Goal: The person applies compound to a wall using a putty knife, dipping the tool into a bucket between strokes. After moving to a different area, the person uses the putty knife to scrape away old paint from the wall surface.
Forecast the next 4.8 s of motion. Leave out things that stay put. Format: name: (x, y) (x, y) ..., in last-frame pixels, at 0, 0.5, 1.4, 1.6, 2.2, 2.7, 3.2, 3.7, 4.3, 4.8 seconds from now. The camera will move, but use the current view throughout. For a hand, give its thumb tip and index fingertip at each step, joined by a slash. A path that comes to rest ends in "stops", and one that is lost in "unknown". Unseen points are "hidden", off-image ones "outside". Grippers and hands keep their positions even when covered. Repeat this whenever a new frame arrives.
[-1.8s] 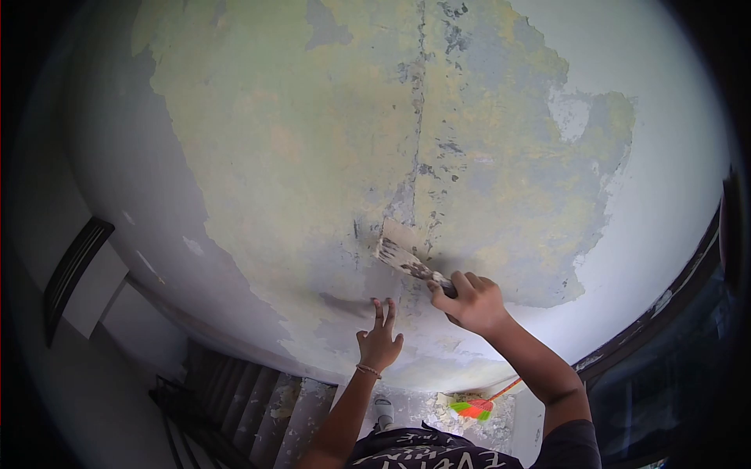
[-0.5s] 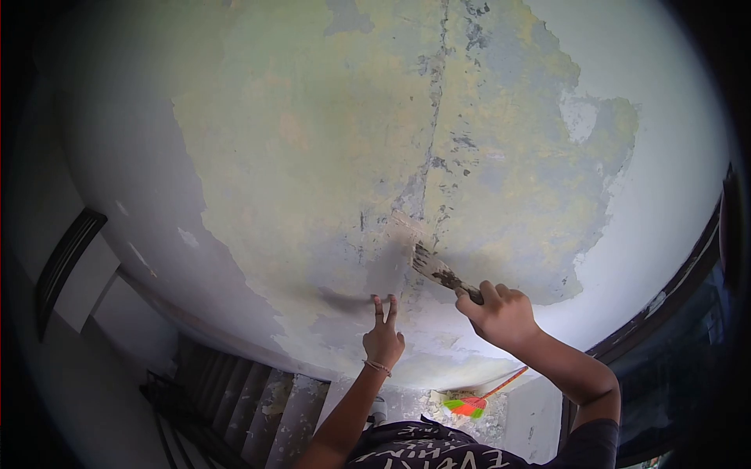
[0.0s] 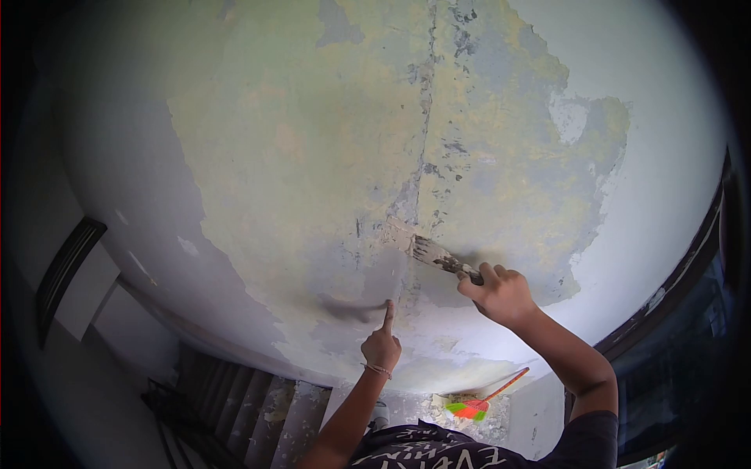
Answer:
putty knife with dark handle: (444, 259) (418, 251) (416, 240) (448, 248) (419, 235) (470, 244) (441, 255) (426, 255) (472, 254) (445, 230)
left hand: (393, 340)/(386, 302) (395, 338)/(388, 302) (409, 334)/(385, 304) (407, 335)/(383, 305) (418, 334)/(385, 304) (410, 339)/(380, 306) (406, 337)/(380, 306) (415, 335)/(382, 308) (411, 336)/(380, 308) (407, 335)/(379, 308)
right hand: (479, 285)/(466, 281) (456, 277)/(443, 275) (457, 263)/(444, 262) (482, 268)/(472, 267) (465, 262)/(452, 259) (502, 267)/(494, 268) (473, 275)/(463, 274) (465, 278)/(456, 276) (500, 277)/(494, 276) (483, 251)/(472, 252)

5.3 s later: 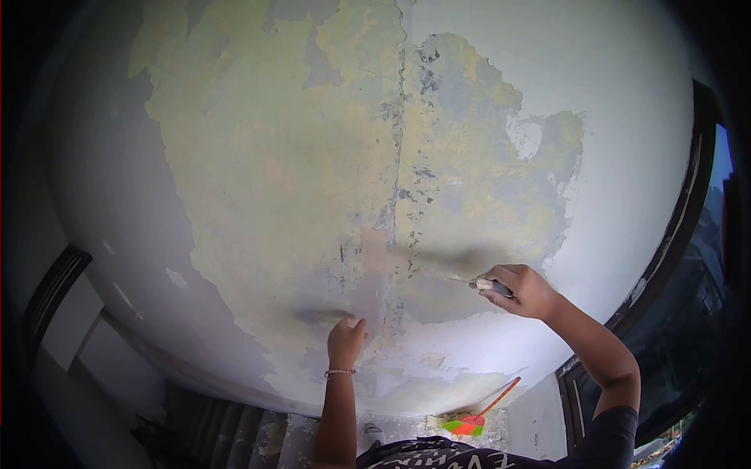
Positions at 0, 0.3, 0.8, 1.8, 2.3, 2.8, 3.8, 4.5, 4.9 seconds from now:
putty knife with dark handle: (478, 284) (430, 245) (452, 243) (417, 270) (433, 241) (433, 239) (440, 239) (426, 246) (401, 261)
left hand: (375, 328)/(345, 315) (409, 312)/(353, 303) (415, 303)/(398, 305) (414, 303)/(401, 301) (412, 304)/(396, 307) (410, 306)/(382, 305) (400, 305)/(328, 305) stops
right hand: (484, 296)/(490, 279) (458, 260)/(466, 255) (478, 254)/(488, 255) (462, 265)/(453, 249) (479, 248)/(475, 237) (479, 253)/(477, 242) (493, 264)/(485, 242) (479, 269)/(475, 252) (461, 290)/(451, 267)

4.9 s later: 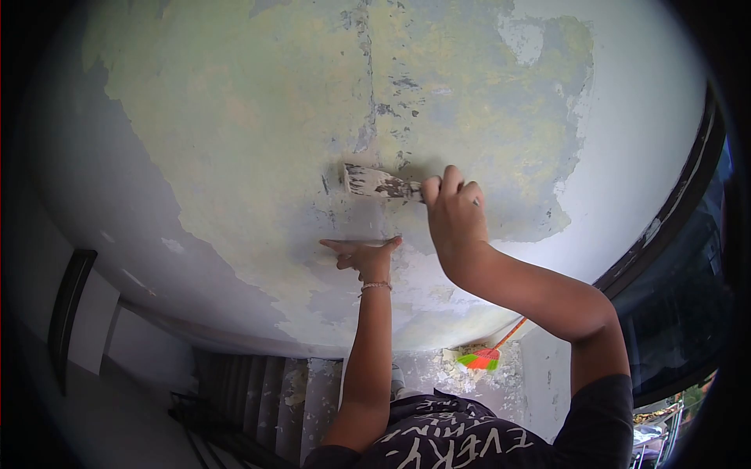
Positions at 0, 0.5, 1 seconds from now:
putty knife with dark handle: (391, 186) (436, 195) (414, 190)
right hand: (463, 216)/(449, 190) (505, 234)/(482, 201) (485, 225)/(466, 191)

